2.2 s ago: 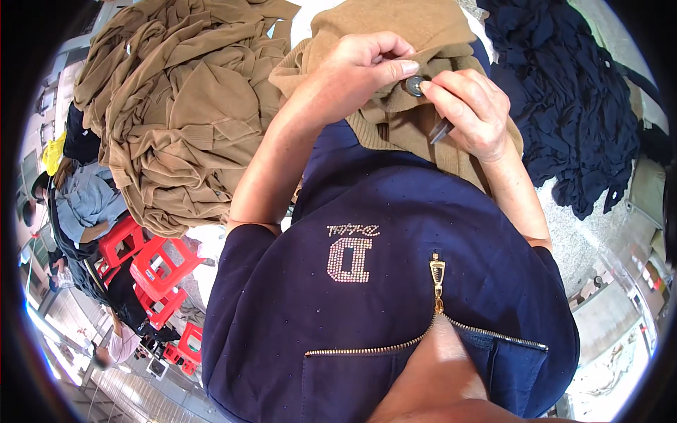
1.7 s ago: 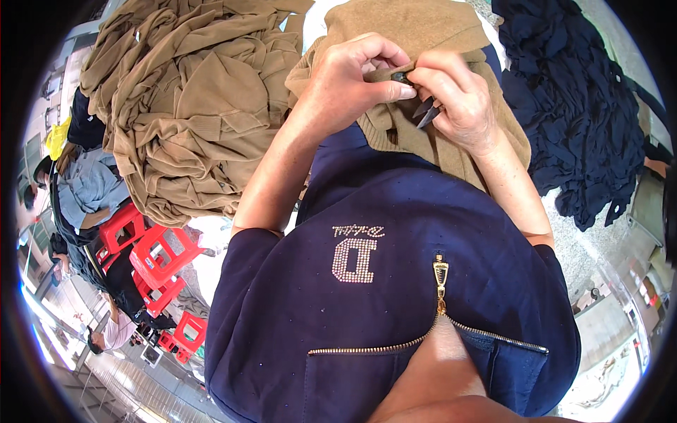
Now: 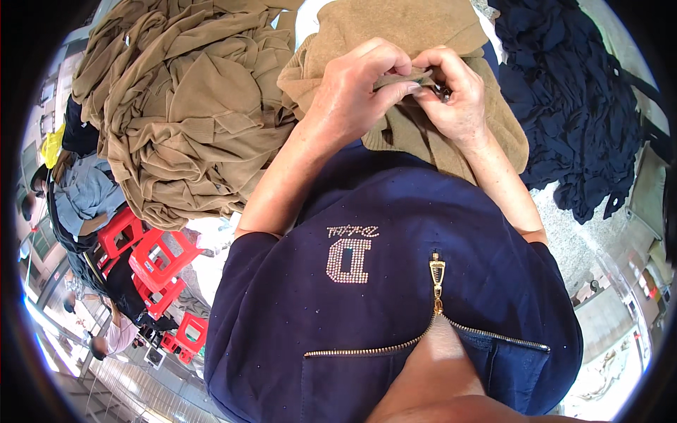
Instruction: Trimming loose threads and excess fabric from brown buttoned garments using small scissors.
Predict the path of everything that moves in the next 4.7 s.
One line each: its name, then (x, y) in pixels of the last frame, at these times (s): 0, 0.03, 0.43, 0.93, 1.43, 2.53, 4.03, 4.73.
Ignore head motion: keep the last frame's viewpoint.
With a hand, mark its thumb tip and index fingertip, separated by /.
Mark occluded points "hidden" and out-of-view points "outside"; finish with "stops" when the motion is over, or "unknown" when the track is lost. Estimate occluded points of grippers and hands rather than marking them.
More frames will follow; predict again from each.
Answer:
small black thread scissors: (441, 91) (442, 90) (447, 81) (448, 70) (483, 98) (431, 80) (444, 92) (462, 96)
left hand: (408, 85)/(400, 72) (408, 86)/(400, 72) (411, 86)/(406, 68) (397, 76)/(394, 66) (304, 77)/(305, 69) (394, 80)/(392, 55) (370, 49)/(378, 58) (421, 78)/(424, 60)
right hand: (414, 82)/(419, 64) (414, 82)/(421, 65) (420, 77)/(430, 69) (416, 73)/(427, 66) (470, 96)/(470, 86) (402, 65)/(408, 45) (422, 71)/(413, 59) (437, 78)/(431, 63)

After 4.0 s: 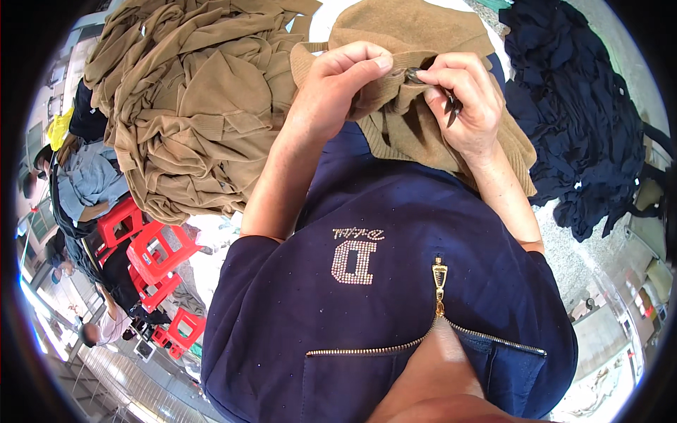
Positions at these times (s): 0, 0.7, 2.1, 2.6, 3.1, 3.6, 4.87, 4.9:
brown buttoned cardigan: (407, 87) (422, 90) (428, 91) (410, 87) (411, 75) (410, 79) (414, 92) (414, 92)
small black thread scissors: (452, 107) (469, 112) (465, 115) (474, 141) (418, 125) (420, 120) (433, 93) (433, 92)
left hand: (383, 61)/(391, 70) (431, 92)/(434, 75) (415, 99)/(415, 86) (320, 70)/(316, 74) (395, 66)/(397, 68) (395, 70)/(399, 64) (391, 97)/(393, 75) (390, 100)/(391, 78)
right hand: (432, 86)/(425, 74) (447, 93)/(442, 79) (435, 115)/(434, 83) (447, 155)/(444, 151) (410, 108)/(399, 98) (414, 113)/(400, 99) (409, 94)/(415, 84) (410, 94)/(416, 85)

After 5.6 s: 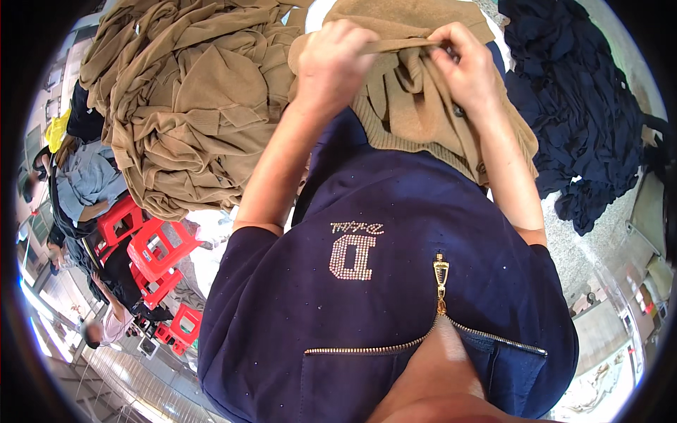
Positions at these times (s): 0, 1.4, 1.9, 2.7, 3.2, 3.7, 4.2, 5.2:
brown buttoned cardigan: (410, 76) (415, 65) (417, 74) (420, 71) (420, 73) (411, 82) (414, 88) (432, 88)
small black thread scissors: (452, 53) (441, 119) (459, 88) (461, 83) (459, 91) (448, 121) (454, 127) (464, 129)
left hand: (370, 50)/(369, 39) (423, 79)/(428, 64) (416, 89)/(407, 64) (420, 82)/(408, 62) (409, 67)/(403, 59) (324, 40)/(332, 41) (316, 15)/(315, 12) (438, 113)/(441, 108)
right hand: (432, 48)/(435, 43) (436, 95)/(432, 77) (432, 83)/(430, 61) (436, 76)/(434, 64) (434, 76)/(437, 70) (444, 118)/(444, 107) (457, 133)/(448, 118) (461, 136)/(471, 125)

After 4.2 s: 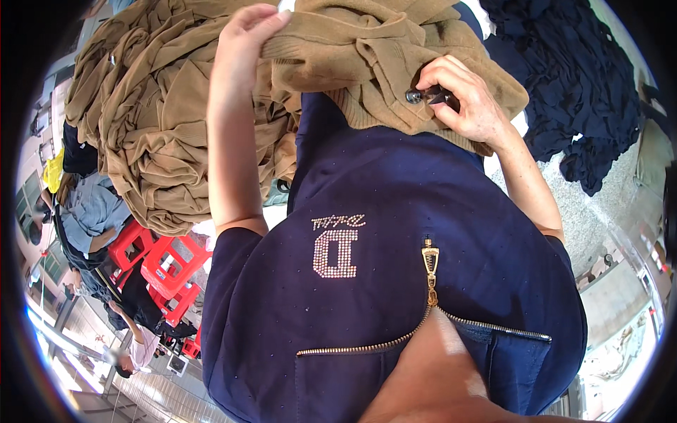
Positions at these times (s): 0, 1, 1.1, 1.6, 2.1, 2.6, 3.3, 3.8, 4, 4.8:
brown buttoned cardigan: (386, 63) (405, 60) (405, 61) (405, 50) (390, 39) (379, 52) (362, 52) (361, 32) (355, 38) (379, 19)
small black thread scissors: (436, 96) (447, 97) (448, 100) (474, 98) (474, 98) (490, 61) (444, 68) (387, 76) (379, 63) (371, 57)
left hand: (273, 13)/(273, 10) (415, 85)/(418, 79) (416, 86)/(420, 80) (419, 77)/(421, 79) (384, 58)/(385, 60) (306, 17)/outside (296, 17)/(304, 21) (344, 60)/(343, 47) (340, 70)/(332, 53) (342, 60)/(344, 51)
right hand: (441, 103)/(428, 88) (444, 105)/(453, 91) (441, 106)/(451, 93) (436, 112)/(459, 77) (457, 95)/(454, 81) (505, 57)/(492, 35) (440, 45)/(418, 32) (370, 64)/(350, 56) (351, 66)/(339, 39) (368, 63)/(354, 36)

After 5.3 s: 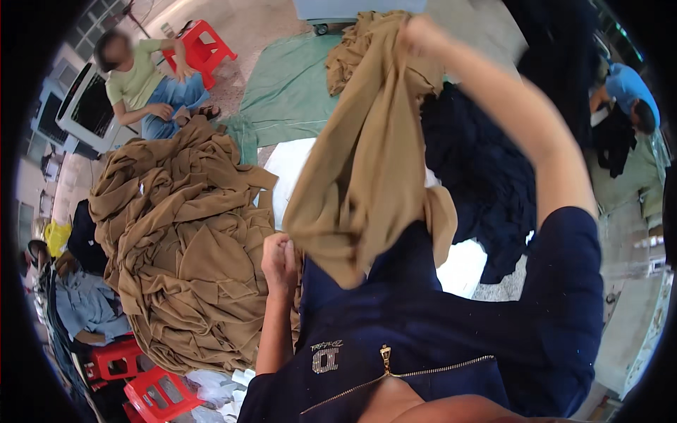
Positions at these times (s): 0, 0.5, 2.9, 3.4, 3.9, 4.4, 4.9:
brown buttoned cardigan: hidden hidden (238, 207) (334, 173) (496, 133) (313, 240) (362, 225)
small black thread scissors: hidden hidden hidden hidden hidden (278, 311) (396, 274)
left hand: (298, 233)/(297, 227) (296, 254)/(295, 251) (97, 240)/(97, 227) unknown

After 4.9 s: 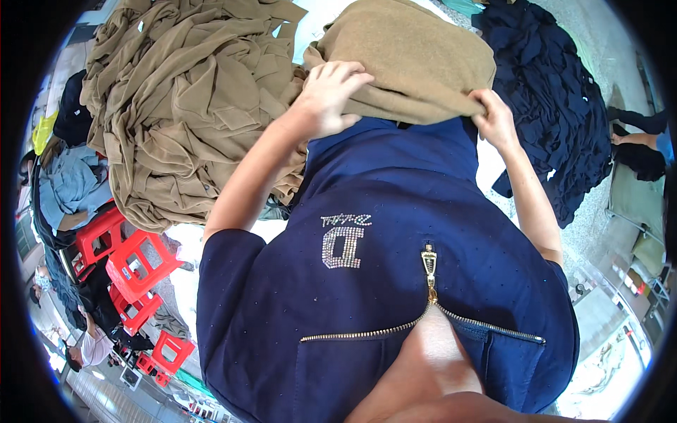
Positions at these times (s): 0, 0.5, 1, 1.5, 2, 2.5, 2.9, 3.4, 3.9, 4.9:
brown buttoned cardigan: (402, 63) (402, 99) (404, 102) (408, 78) (414, 83) (407, 89) (404, 92) (403, 90) (408, 79) (407, 80)
small black thread scissors: (450, 115) (528, 125) (508, 126) (490, 128) (508, 130) (510, 143) (511, 155) (494, 140) (473, 123) (493, 127)
left hand: (350, 103)/(363, 75) (268, 121)/(283, 111) (440, 66)/(448, 71) (462, 60)/(461, 67) (366, 4)/(377, 5) (335, 15)/(346, 11) (325, 18)/(337, 12) (380, 34)/(379, 42) (460, 103)/(457, 111) (452, 98)/(454, 108)
right hand: (477, 118)/(470, 101) (513, 136)/(508, 133) (482, 89)/(483, 89) (482, 117)/(489, 114) (502, 126)/(506, 116) (502, 141)/(508, 130) (504, 150)/(511, 138) (478, 131)/(478, 110) (466, 126)/(476, 117) (491, 128)/(492, 123)

